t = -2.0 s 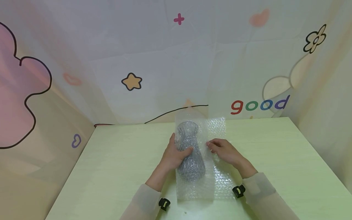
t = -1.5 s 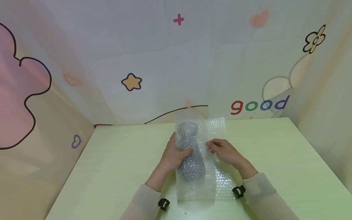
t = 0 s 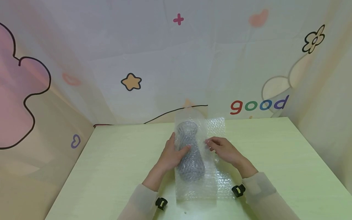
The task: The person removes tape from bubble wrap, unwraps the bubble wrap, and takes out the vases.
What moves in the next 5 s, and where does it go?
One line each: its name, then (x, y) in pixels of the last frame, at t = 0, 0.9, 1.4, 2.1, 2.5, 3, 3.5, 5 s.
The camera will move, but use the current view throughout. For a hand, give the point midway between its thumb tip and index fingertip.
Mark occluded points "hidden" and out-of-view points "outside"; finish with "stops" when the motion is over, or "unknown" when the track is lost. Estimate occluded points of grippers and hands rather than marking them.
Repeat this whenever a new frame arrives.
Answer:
left hand: (183, 136) (182, 136) (182, 136) (183, 136) (184, 136) (185, 135) (187, 134) (191, 132)
right hand: (205, 141) (204, 140) (203, 138) (202, 137) (200, 137) (198, 136) (196, 136) (191, 135)

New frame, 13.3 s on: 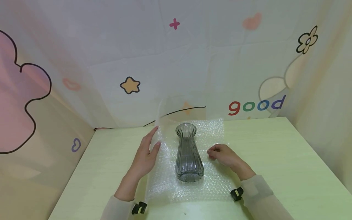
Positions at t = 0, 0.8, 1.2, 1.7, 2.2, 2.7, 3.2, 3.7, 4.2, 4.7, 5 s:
left hand: (162, 133) (160, 134) (161, 134) (160, 135) (159, 135) (157, 135) (154, 136) (153, 137) (151, 138) (149, 140) (147, 141)

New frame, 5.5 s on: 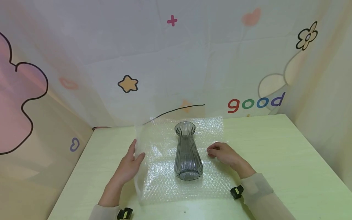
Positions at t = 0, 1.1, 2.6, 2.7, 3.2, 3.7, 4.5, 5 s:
left hand: (143, 143) (139, 146) (132, 150) (132, 151) (127, 152) (124, 153) (129, 159) (135, 160)

